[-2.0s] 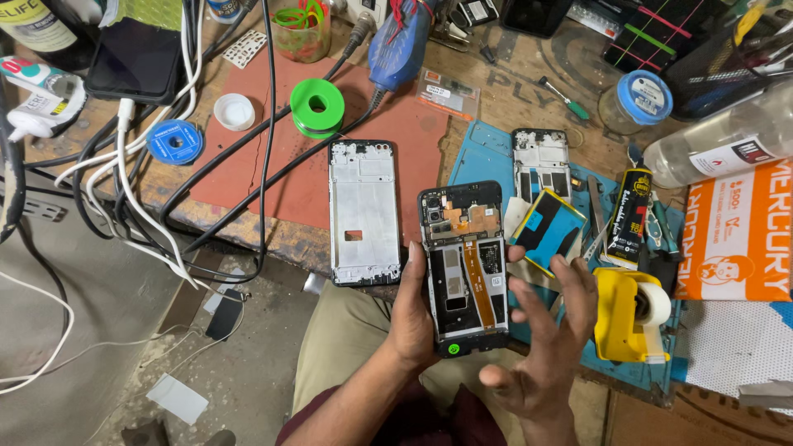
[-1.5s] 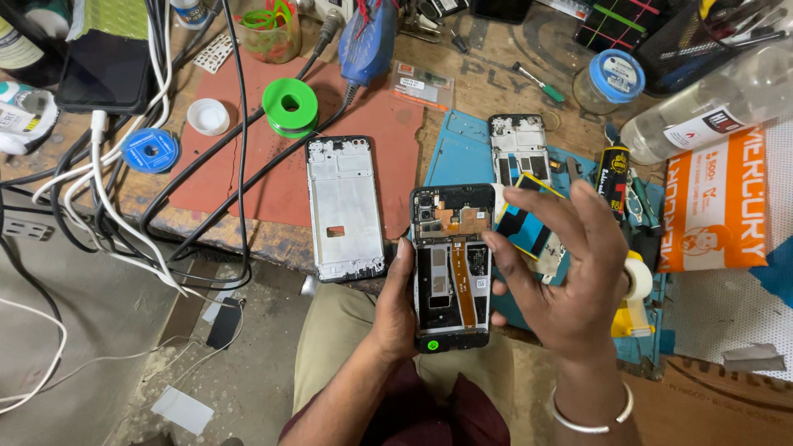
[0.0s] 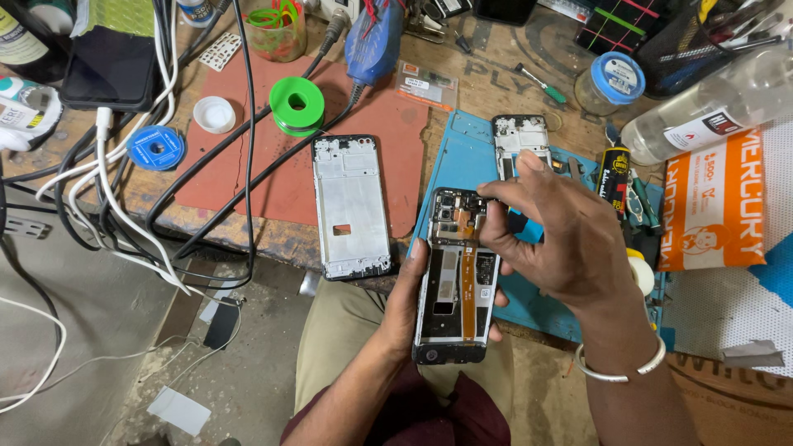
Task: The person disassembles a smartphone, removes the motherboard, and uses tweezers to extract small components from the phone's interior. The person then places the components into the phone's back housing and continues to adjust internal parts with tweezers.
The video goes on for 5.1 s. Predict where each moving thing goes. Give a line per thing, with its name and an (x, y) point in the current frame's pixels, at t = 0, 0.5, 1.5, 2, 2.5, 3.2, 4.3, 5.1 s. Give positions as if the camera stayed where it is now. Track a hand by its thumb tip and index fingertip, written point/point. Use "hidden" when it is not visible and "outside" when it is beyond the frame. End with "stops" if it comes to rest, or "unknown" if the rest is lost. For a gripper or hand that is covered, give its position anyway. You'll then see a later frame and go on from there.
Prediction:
opened smartphone with orange flex cable: (457, 276) (457, 277) (430, 319) (426, 316) (422, 314) (423, 310) (430, 310) (436, 309)
motherboard with copper foil: (457, 218) (466, 219) (432, 261) (425, 258) (422, 255) (423, 253) (429, 257) (437, 255)
small black plastic cover: (491, 208) (511, 172) (419, 172) (407, 151) (456, 148) (521, 143) stops
left hand: (410, 239)/(488, 237) (405, 239)/(488, 237) (379, 284)/(460, 278) (373, 282)/(452, 269) (371, 280)/(446, 265) (373, 277)/(447, 265) (378, 280)/(446, 277) (378, 279)/(443, 276)
right hand: (488, 204)/(532, 156) (529, 160)/(586, 87) (419, 160)/(456, 96) (408, 153)/(419, 88) (438, 125)/(480, 67) (532, 140)/(569, 70) (493, 287)/(502, 280) (488, 333)/(514, 256)

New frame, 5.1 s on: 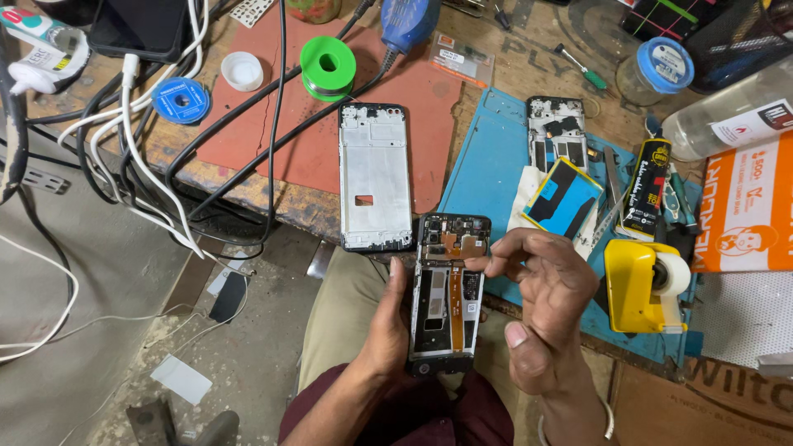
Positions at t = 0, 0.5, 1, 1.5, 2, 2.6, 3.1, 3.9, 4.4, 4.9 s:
left hand: (392, 259)/(458, 262) (392, 262)/(465, 264) (388, 259)/(450, 262) (379, 252)/(462, 248) (377, 254)/(461, 252) (390, 268)/(461, 266) (395, 268)/(466, 268) (396, 263)/(467, 270) (398, 264)/(468, 266) (411, 265)/(468, 274)
right hand: (504, 320)/(539, 242) (495, 300)/(514, 215) (478, 310)/(460, 265) (524, 282)/(550, 233) (546, 285)/(607, 202) (542, 286)/(608, 189) (559, 268)/(604, 174) (481, 280)/(522, 215) (478, 274)/(514, 226) (475, 274)/(509, 220)

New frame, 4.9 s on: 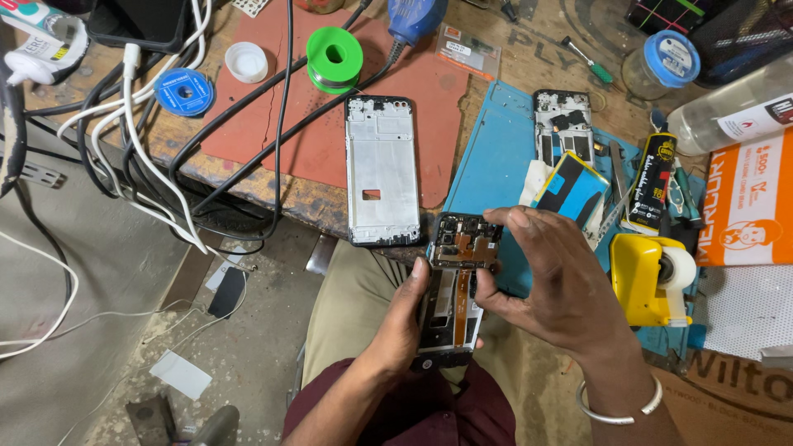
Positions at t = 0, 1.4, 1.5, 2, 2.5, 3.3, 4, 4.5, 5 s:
opened smartphone with orange flex cable: (452, 292) (451, 290) (452, 290) (450, 288) (444, 289) (438, 288) (440, 291) (418, 289) (423, 295)
motherboard with copper foil: (466, 242) (483, 246) (494, 244) (554, 245) (565, 231) (504, 177) stops
left hand: (415, 260)/(471, 269) (407, 255)/(472, 268) (405, 253)/(473, 267) (399, 254)/(469, 253) (394, 254)/(469, 249) (388, 254)/(465, 252) (355, 260)/(458, 255) (336, 263)/(441, 247) (351, 267)/(457, 267)
right hand: (479, 269)/(518, 214) (487, 271)/(543, 213) (488, 271)/(555, 204) (538, 265)/(545, 248) (550, 244)/(566, 228) (515, 184)/(543, 144) (489, 270)/(490, 239) (478, 311)/(476, 294) (579, 255)/(589, 242)

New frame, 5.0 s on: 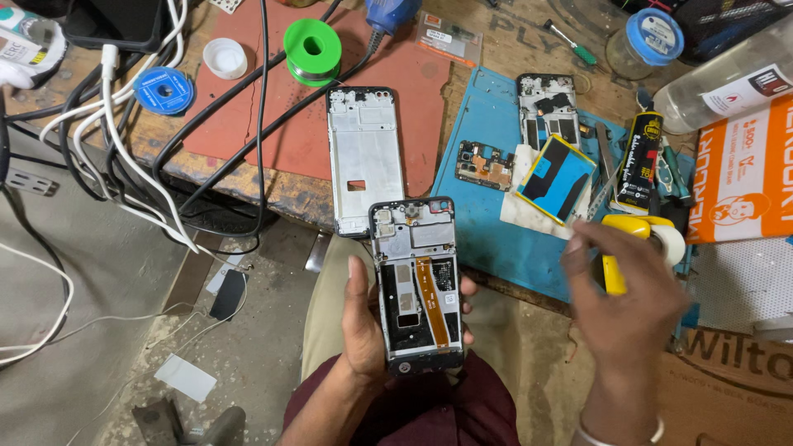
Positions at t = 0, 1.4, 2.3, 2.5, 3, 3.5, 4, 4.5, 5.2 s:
opened smartphone with orange flex cable: (418, 286) (423, 283) (425, 277) (390, 236) (316, 165) (406, 204) (445, 214) (511, 187) (517, 183)
empty silver phone housing: (365, 161) (365, 161) (365, 161) (364, 133) (356, 120) stops
thin steel ruler: (597, 201) (683, 194) (681, 55) stops
left hand: (344, 261)/(451, 257) (357, 257)/(451, 251) (359, 247)/(457, 235) (310, 225)/(409, 192) (240, 165)/(334, 125) (359, 225)/(396, 180) (378, 221)/(335, 137) (427, 206)/(408, 200) (403, 220)/(391, 218)
right hand: (571, 239)/(581, 225) (723, 167)/(731, 143) (668, 10)/outside (676, 87)/(699, 65) (454, 248)/(469, 220) (428, 289)/(513, 202) (466, 290)/(545, 207) (514, 277)/(599, 219) (514, 268)/(600, 219)

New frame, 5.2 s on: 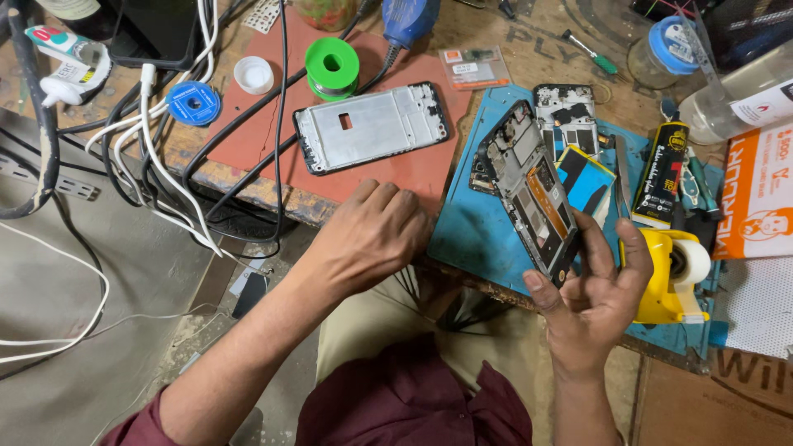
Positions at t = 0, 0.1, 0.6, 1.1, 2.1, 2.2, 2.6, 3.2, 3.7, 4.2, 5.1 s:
opened smartphone with orange flex cable: (530, 193) (527, 193) (451, 228) (447, 227) (447, 227) (447, 227) (447, 227) (450, 233) (462, 235) (478, 234) (498, 223)
empty silver phone housing: (372, 128) (372, 128) (372, 128) (372, 128) (372, 128) (372, 128) (372, 128) (377, 133) (371, 133) (331, 203) (381, 203)
metal tweezers: (623, 176) (623, 176) (623, 176) (623, 176) (707, 241) (644, 262) (560, 275) (533, 274) (529, 264) (557, 246) (597, 247)
left hand: (418, 229)/(405, 226) (411, 248)/(398, 244) (409, 264)/(390, 259) (400, 252)/(363, 210) (406, 252)/(364, 209) (408, 250)/(367, 209) (407, 256)/(375, 216) (384, 185)/(368, 109) (361, 178)/(335, 117) (332, 214)/(301, 207) (413, 250)/(383, 234)
right hand: (529, 279)/(620, 231) (526, 281)/(617, 230) (478, 289)/(539, 209) (622, 230)/(654, 214) (652, 220)/(669, 202) (600, 249)/(608, 237) (541, 266)/(551, 249) (487, 294)/(511, 260) (472, 292)/(510, 244) (499, 277)/(543, 231) (524, 283)/(589, 233)

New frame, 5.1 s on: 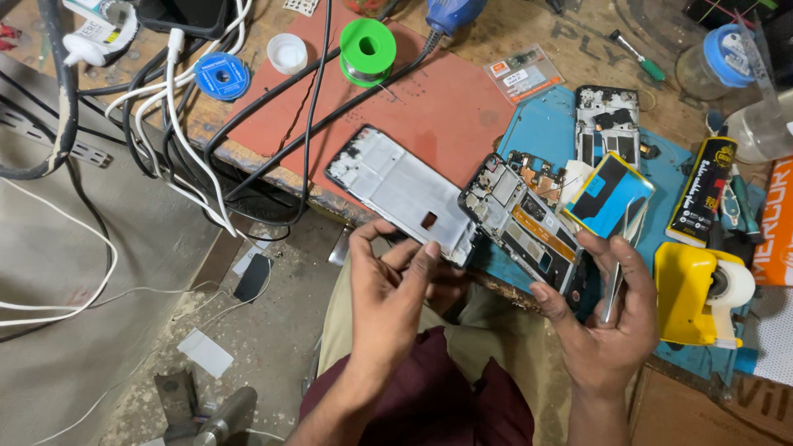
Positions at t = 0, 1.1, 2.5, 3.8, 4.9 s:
opened smartphone with orange flex cable: (524, 227) (507, 237) (514, 234) stops
empty silver phone housing: (403, 195) (362, 127) stops
metal tweezers: (621, 260) (576, 284) (527, 302) (520, 299) (518, 306)
left hand: (430, 246)/(400, 227) (454, 268)/(426, 232) (465, 275)/(427, 236) (465, 282)/(429, 243) (468, 286)/(430, 245)
right hand: (539, 289)/(614, 245) (550, 291)/(574, 265) (497, 277)/(507, 257) (483, 275)/(491, 253) (475, 289)/(493, 270)

